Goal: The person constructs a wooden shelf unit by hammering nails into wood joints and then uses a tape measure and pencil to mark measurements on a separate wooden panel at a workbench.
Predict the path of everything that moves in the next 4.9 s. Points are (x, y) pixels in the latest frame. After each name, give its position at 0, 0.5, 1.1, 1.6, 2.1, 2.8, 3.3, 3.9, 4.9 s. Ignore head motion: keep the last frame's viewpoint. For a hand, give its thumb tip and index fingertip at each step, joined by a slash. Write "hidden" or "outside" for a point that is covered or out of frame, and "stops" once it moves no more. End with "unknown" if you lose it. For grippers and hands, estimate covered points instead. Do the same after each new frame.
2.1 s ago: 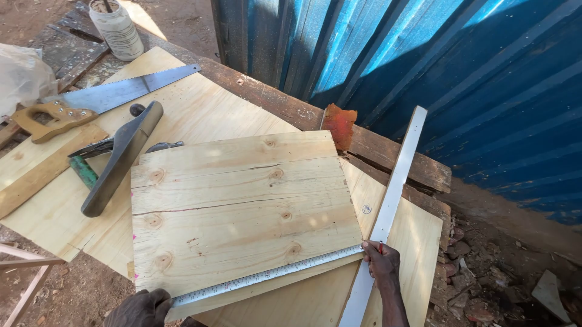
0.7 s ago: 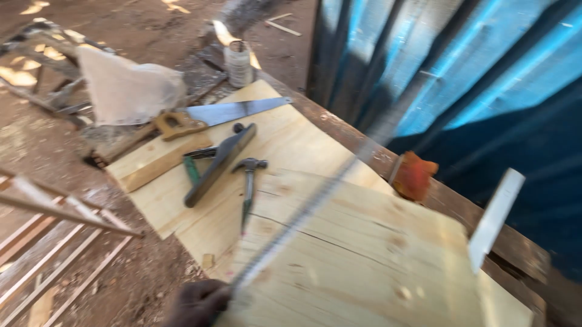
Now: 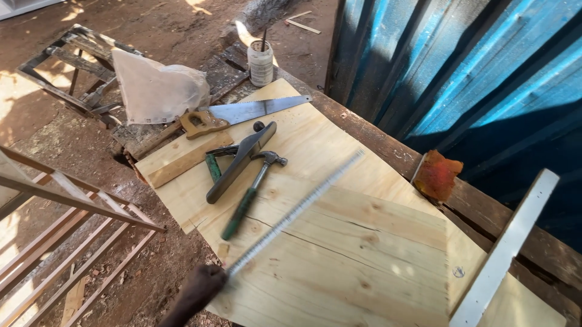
tape measure: (293, 215) (337, 253) (319, 310) (313, 314) (326, 315) (328, 315) (326, 315) (323, 315) (316, 314)
left hand: (225, 275)/(219, 288) (255, 273)/(253, 276) (239, 290)/(230, 302) (231, 290)/(225, 300) (250, 288)/(236, 291) (253, 288)/(233, 286) (251, 290)/(235, 280) (243, 287)/(232, 275) (244, 288)/(231, 279)

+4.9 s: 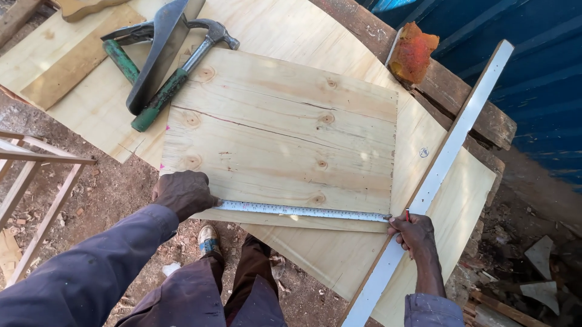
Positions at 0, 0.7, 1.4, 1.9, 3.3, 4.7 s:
tape measure: (303, 212) (312, 210) (304, 212) (303, 213) (299, 215) (325, 188)
red pencil: (406, 216) (277, 209) (252, 200) (251, 197) (247, 197) (412, 221)
left hand: (221, 203)/(202, 196) (217, 199)/(198, 194) (201, 196)/(199, 194) (206, 198)/(197, 190) (206, 200)/(195, 190) (232, 181)/(204, 179)
right hand: (392, 221)/(392, 224) (286, 197)/(263, 209) (231, 197)/(228, 195) (231, 196)/(229, 193) (227, 195)/(226, 192) (405, 206)/(388, 202)

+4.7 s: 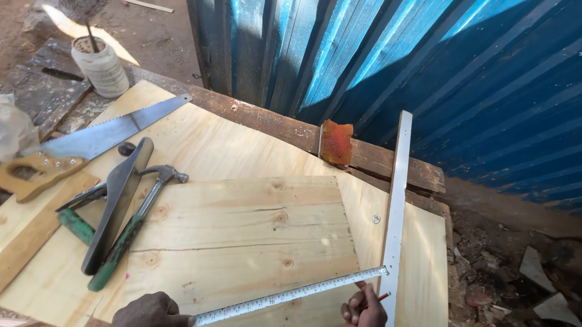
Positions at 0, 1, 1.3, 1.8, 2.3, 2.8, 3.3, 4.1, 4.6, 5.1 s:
knotty plywood panel: (246, 254) (242, 221) stops
tape measure: (289, 295) (257, 199) (257, 199) (265, 196) (266, 197) (269, 197) (270, 196) (261, 190) stops
red pencil: (382, 297) (350, 188) (353, 188) (350, 190) (350, 191) (351, 191) (352, 193) (220, 190) (214, 198) (213, 199)
left hand: (197, 319)/outside (189, 206)/(170, 219) (185, 200)/(170, 213) (181, 202)/(171, 202) (184, 203)/(171, 197) (194, 199)/(173, 190) (193, 201)/(171, 198) (180, 201)/(167, 197) (173, 197)/(165, 197) (172, 194)/(164, 199)
right hand: (370, 283)/(356, 283) (334, 184)/(336, 187) (333, 191)/(338, 193) (331, 189)/(336, 193) (330, 190)/(336, 193) (332, 190)/(336, 195) (333, 187)/(338, 193) (209, 180)/(201, 190) (198, 199)/(195, 196) (197, 199)/(196, 197)

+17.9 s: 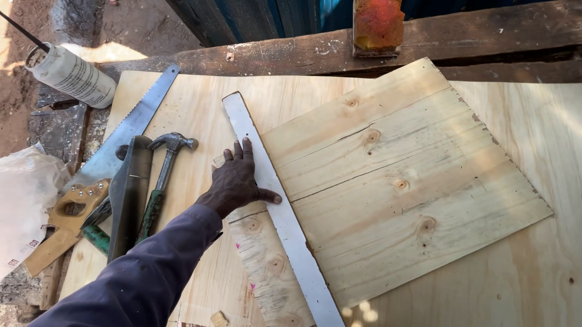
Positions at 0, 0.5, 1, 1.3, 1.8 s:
red pencil: hidden hidden hidden (302, 169) (271, 142)
long white straightedge strip: (284, 216) (283, 215) (281, 213) (277, 207) (270, 196)

